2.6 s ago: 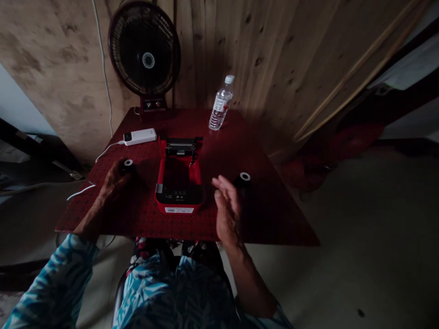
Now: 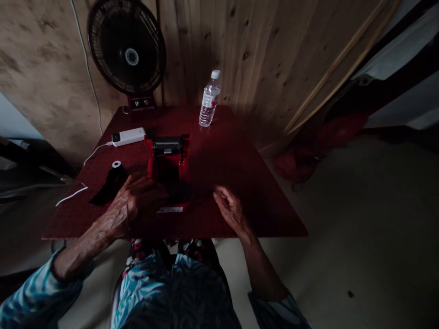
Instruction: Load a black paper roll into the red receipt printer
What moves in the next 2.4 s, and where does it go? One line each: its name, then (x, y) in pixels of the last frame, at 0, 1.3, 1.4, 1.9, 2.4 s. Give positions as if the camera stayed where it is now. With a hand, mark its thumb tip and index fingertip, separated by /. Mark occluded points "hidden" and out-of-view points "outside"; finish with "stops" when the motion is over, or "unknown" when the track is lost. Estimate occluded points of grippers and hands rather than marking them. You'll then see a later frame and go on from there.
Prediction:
left hand: (162, 198)/(168, 199) (153, 175)/(150, 158) (150, 175)/(152, 161) (149, 185)/(152, 165) (149, 184)/(149, 165)
right hand: (213, 194)/(210, 190) (187, 171)/(188, 158) (191, 172)/(189, 160) (200, 185)/(192, 179) (200, 186)/(192, 180)

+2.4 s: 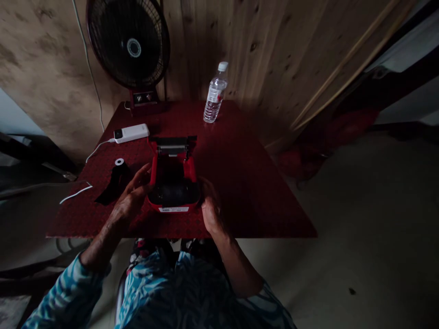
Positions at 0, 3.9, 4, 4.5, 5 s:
left hand: (153, 184)/(152, 164) (169, 164)/(177, 163) (172, 173)/(177, 168) (166, 200)/(176, 199) (165, 216)/(180, 203)
right hand: (205, 185)/(196, 178) (253, 180)/(255, 171) (261, 179)/(257, 172) (271, 186)/(269, 167) (204, 133)/(188, 137)

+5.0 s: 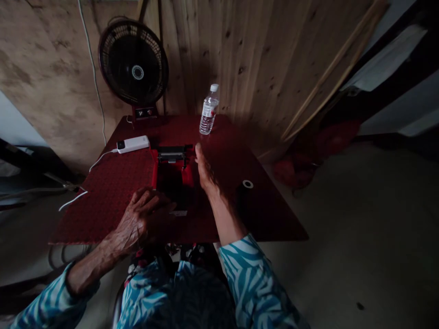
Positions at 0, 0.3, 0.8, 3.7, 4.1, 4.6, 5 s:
black paper roll: (246, 189) (246, 189) (246, 189) (246, 189) (246, 189) (235, 189) (173, 184)
left hand: (166, 218)/(180, 205) (161, 207)/(171, 200) (157, 180)/(157, 164) (133, 178)/(131, 170) (127, 184)/(126, 170) (149, 192)/(157, 181) (166, 188)/(168, 179)
right hand: (200, 143)/(186, 146) (191, 174)/(189, 169) (189, 175)/(189, 166) (198, 187)/(190, 179) (261, 187)/(261, 170) (239, 192)/(237, 180) (191, 198)/(185, 176)

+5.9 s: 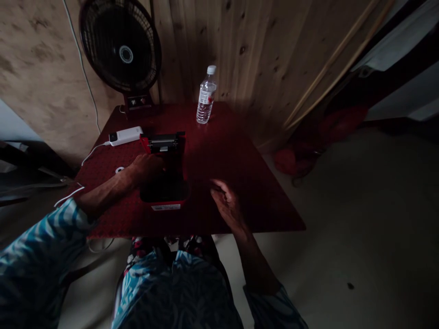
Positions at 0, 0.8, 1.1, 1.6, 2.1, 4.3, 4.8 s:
black paper roll: hidden hidden hidden hidden hidden (192, 181) (233, 167)
left hand: (162, 173)/(167, 174) (157, 206)/(165, 200) (156, 206)/(163, 200) (149, 173)/(146, 154) (146, 185)/(148, 164) (169, 182)/(175, 172) (120, 174)/(124, 172)
right hand: (211, 189)/(208, 181) (191, 133)/(176, 140) (183, 167)/(181, 163) (183, 171)/(183, 158) (193, 183)/(188, 174) (188, 186)/(192, 168) (226, 166)/(231, 161)

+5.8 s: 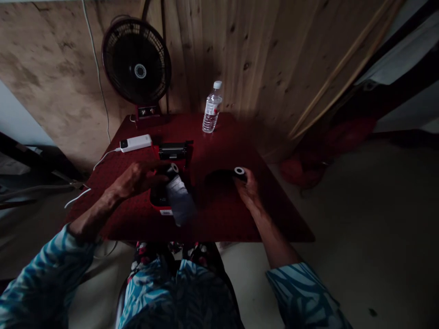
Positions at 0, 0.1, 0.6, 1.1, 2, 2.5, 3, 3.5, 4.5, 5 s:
left hand: (166, 178)/(170, 168) (170, 178)/(177, 171) (172, 176)/(180, 179) (169, 190)/(172, 190) (160, 204)/(168, 200) (159, 177)/(159, 162) (157, 188)/(159, 167) (157, 187)/(157, 167) (169, 178)/(170, 164) (176, 175)/(179, 176)
right hand: (233, 175)/(236, 169) (233, 175)/(236, 169) (233, 176)/(236, 168) (243, 174)/(247, 164) (192, 170)/(188, 168) (192, 177)/(193, 164) (197, 187)/(193, 176) stops

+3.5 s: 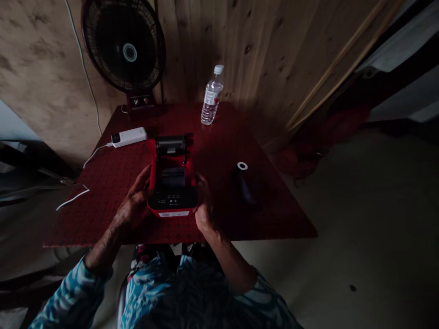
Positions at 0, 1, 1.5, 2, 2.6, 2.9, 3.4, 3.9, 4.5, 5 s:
black paper roll: (171, 174) hidden hidden hidden (188, 176) (175, 164) (188, 164) (230, 135) (226, 147) (227, 149)
left hand: (154, 189)/(153, 165) (167, 178)/(168, 162) (175, 175)/(178, 175) unknown
right hand: (202, 184)/(193, 174) (201, 183)/(193, 174) (200, 183)/(192, 174) (200, 183)/(192, 174) (194, 185)/(196, 163) (187, 177)/(185, 156) (193, 173)/(193, 143) (223, 137)/(220, 124) (225, 144)/(223, 137) (242, 166)/(237, 164)

